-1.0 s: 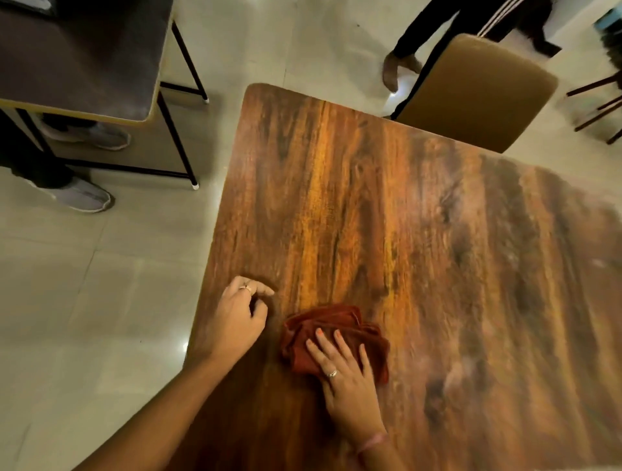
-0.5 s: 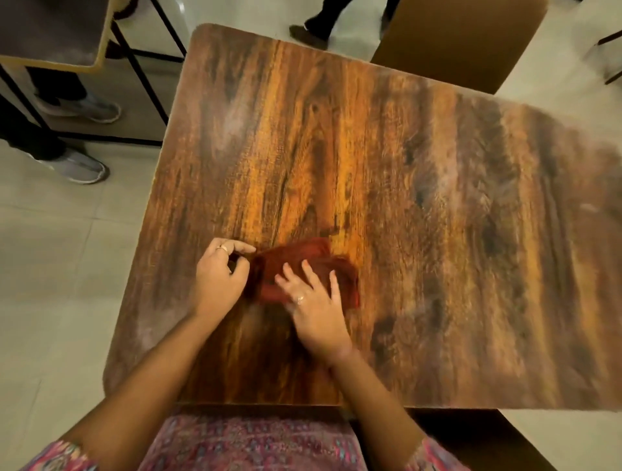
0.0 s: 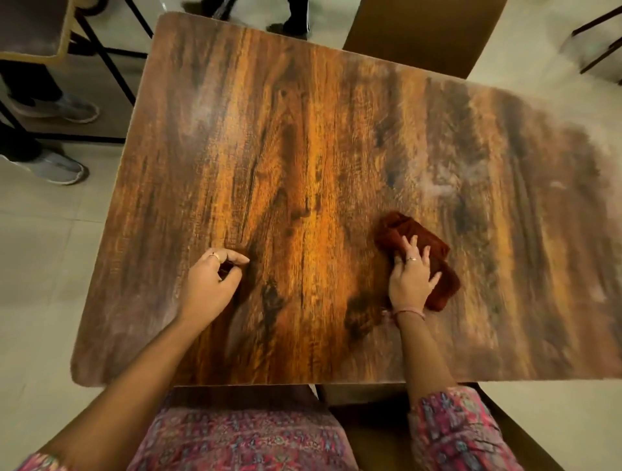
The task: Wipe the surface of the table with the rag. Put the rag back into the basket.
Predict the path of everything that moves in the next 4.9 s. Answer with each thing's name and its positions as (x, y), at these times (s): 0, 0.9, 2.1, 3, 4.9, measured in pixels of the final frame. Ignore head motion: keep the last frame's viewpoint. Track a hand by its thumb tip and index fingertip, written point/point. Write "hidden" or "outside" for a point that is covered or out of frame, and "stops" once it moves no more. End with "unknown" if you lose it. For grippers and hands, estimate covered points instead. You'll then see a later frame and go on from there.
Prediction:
dark red rag: (420, 257) (275, 356) outside outside outside
left hand: (236, 266)/(247, 261) (120, 305)/(124, 302) (194, 470)/outside outside outside
right hand: (401, 257)/(404, 236) (246, 355)/(264, 328) outside outside outside

